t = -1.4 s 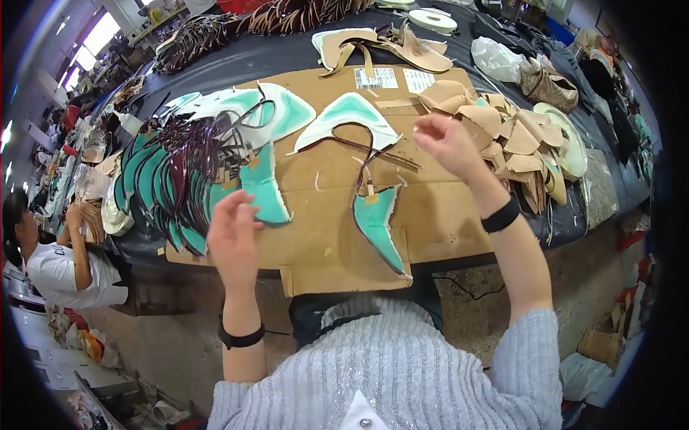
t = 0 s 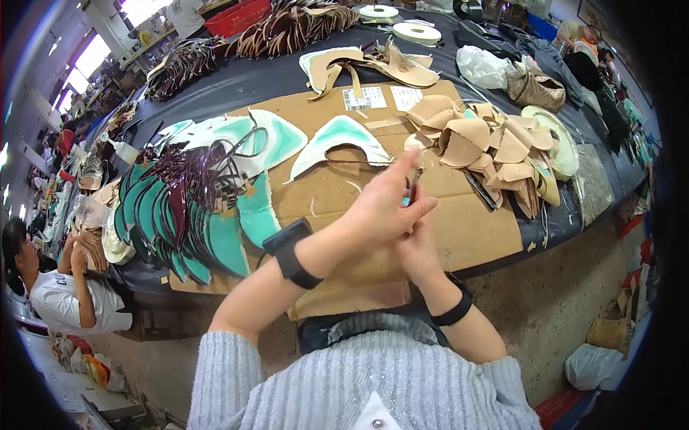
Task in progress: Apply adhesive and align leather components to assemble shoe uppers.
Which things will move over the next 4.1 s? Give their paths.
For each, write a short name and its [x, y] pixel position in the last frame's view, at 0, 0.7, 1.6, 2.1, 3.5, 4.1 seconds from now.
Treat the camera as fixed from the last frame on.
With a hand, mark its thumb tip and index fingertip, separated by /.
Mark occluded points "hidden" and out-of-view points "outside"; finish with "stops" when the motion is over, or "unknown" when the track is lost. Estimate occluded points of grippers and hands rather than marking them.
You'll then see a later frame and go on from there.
teal and white shoe upper with maroon straps: [377, 161] [373, 175] [358, 183] [376, 184] [368, 178] [368, 178]
left hand: [421, 198]/[415, 153] [362, 179]/[364, 171] [342, 216]/[362, 202] [317, 167]/[307, 150] [316, 220]/[308, 190] [316, 219]/[308, 192]
right hand: [379, 225]/[405, 180] [387, 213]/[402, 187] [391, 271]/[376, 270] [383, 149]/[393, 151] [382, 169]/[383, 155] [381, 168]/[383, 155]

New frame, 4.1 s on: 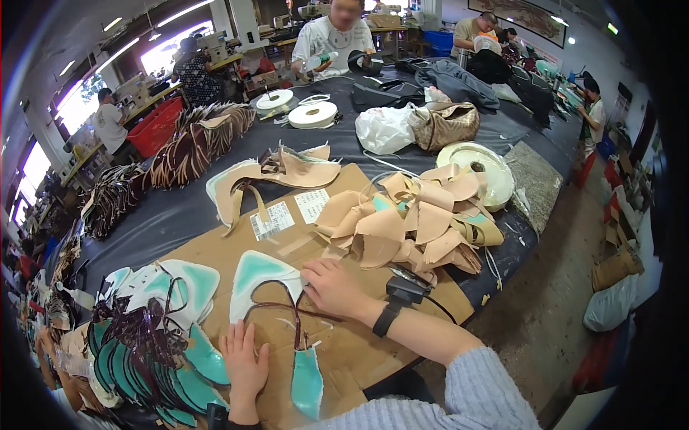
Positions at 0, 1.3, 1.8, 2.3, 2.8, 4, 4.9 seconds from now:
clear plastic glue bottle with green label: [321, 62] [321, 62] [370, 96] [339, 141] [260, 273] [290, 244] [245, 210]
left hand: [267, 349]/[251, 327] [271, 346]/[256, 325] [269, 350]/[254, 330] [256, 349]/[235, 328] [251, 326]/[200, 297] [266, 342]/[226, 307] [318, 312]/[292, 290]
right hand: [309, 288]/[307, 275] [381, 113]/[383, 111] [358, 81]/[375, 90] [402, 157]/[380, 120] [252, 358]/[210, 228] [274, 308]/[260, 253] [236, 239]/[238, 222]

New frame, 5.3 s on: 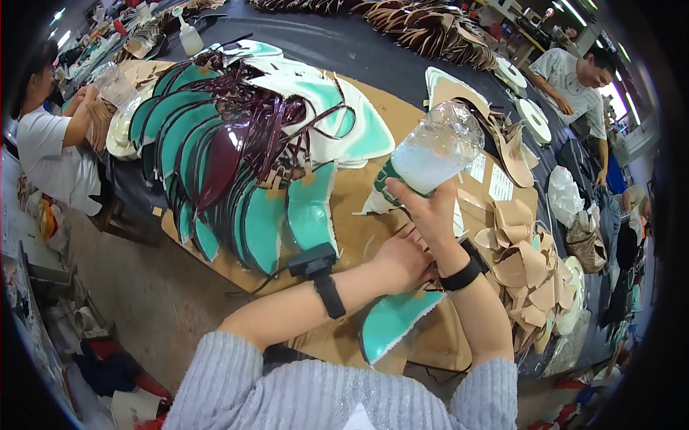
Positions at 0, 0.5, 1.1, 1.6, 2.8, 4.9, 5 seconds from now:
clear plastic glue bottle with green label: [428, 156] [418, 153] [485, 163] [513, 192] [503, 237] [506, 226] [501, 214]
left hand: [437, 273]/[439, 244] [432, 276]/[438, 246] [428, 271]/[441, 246] [403, 316]/[422, 298] [352, 340]/[393, 338] [341, 346]/[382, 338] [341, 345]/[382, 337]
right hand: [393, 182]/[406, 159] [392, 180]/[404, 155] [461, 187]/[472, 167] [488, 204]/[499, 191] [459, 247]/[479, 227] [469, 237]/[485, 219] [466, 236]/[481, 215]

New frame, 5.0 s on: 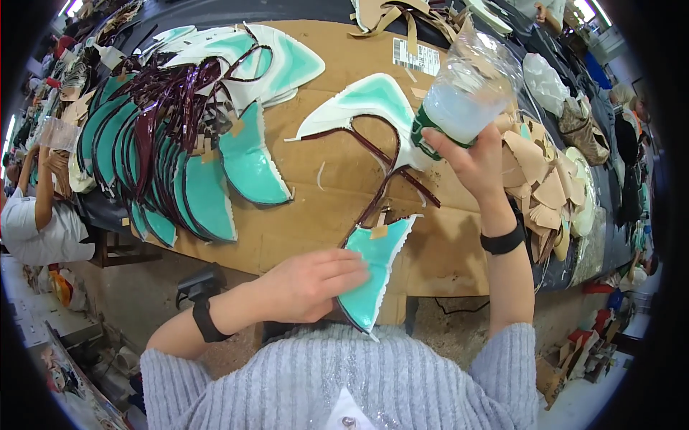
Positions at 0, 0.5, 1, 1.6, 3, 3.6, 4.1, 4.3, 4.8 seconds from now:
clear plastic glue bottle with green label: [463, 99] [478, 104] [399, 39] [374, 57] [541, 52] [618, 193] [610, 194] [615, 189] [615, 189]
left hand: [329, 295]/[368, 275] [335, 297]/[366, 276] [332, 295]/[364, 279] [338, 295]/[366, 279] [318, 286]/[350, 274] [320, 261]/[335, 235] [313, 253]/[340, 229] [303, 250]/[335, 224] [278, 249]/[307, 227]
right hand: [431, 136]/[442, 108] [450, 123]/[455, 103] [368, 63]/[382, 44] [351, 92]/[360, 65] [525, 46]/[523, 34] [600, 181]/[615, 194] [596, 194]/[606, 205] [618, 199]/[629, 202] [560, 139]/[561, 130]

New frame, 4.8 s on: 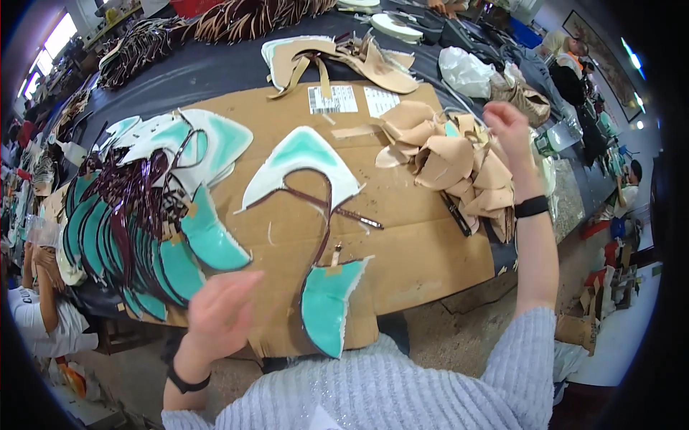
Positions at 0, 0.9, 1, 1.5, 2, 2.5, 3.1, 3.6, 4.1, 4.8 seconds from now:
beige leather lining piece: [497, 145] [520, 96] [488, 106] hidden hidden hidden hidden hidden hidden hidden
beige leather lining piece: hidden hidden hidden [516, 156] [511, 146] [511, 153] [418, 118] [516, 98] [513, 149] [462, 134]
pile of beige leather linings: [458, 161] [458, 161] [458, 161] [458, 161] [458, 161] [458, 161] [458, 161] [458, 161] [478, 181] [477, 169]
left hand: [244, 304]/[257, 280] [322, 139]/[346, 115] [366, 117]/[375, 98] outside [210, 72]/[230, 58] [315, 135]/[328, 121] [398, 83]/[389, 84] [485, 93]/[492, 98] [494, 178]/[505, 152] [442, 119]/[450, 109]
right hand: [483, 115]/[482, 106] [529, 70]/[519, 61] [500, 91]/[491, 80] [529, 156]/[528, 154] [531, 144]/[529, 142] [517, 152]/[519, 140] [435, 120]/[431, 110] [500, 98]/[492, 93] [509, 154]/[504, 156] [488, 204]/[491, 185]

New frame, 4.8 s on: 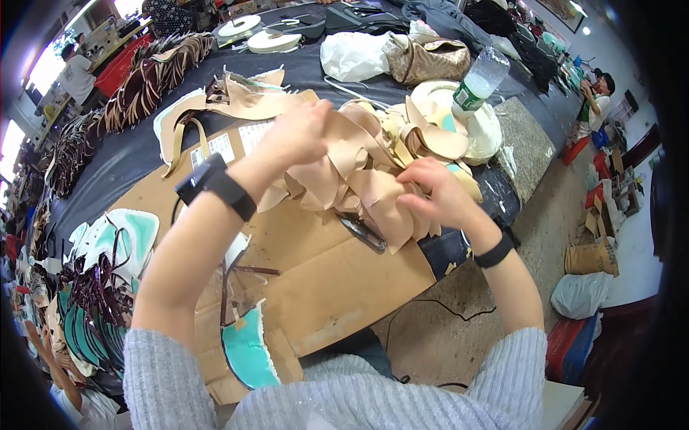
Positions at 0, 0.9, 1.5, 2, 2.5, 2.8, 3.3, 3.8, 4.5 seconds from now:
beige strapped lining with teal patch: hidden [425, 170] [464, 149] [404, 50] [302, 56] [322, 76] outside [207, 147] [195, 223]
beige leather lining piece: [328, 145] [300, 117] [300, 117] hidden hidden hidden hidden hidden hidden
pile of beige leather linings: [371, 172] [373, 180] [373, 172] [359, 175] [359, 175] [363, 181] [341, 182] stops
left hand: [318, 131]/[327, 114] [374, 173]/[374, 167] [367, 150]/[366, 138] [407, 65]/[406, 43] [269, 37]/[318, 33] [321, 57]/[350, 75] outside/[331, 20] [144, 247]/[143, 233] [126, 264]/[118, 261]
right hand: [406, 203]/[403, 179] [448, 159]/[451, 160] [487, 72]/[487, 73] outside/[372, 9] [402, 121]/[393, 111] [386, 202]/[371, 192] [367, 96]/[385, 59] [297, 122]/[285, 102] [253, 228]/[228, 209]

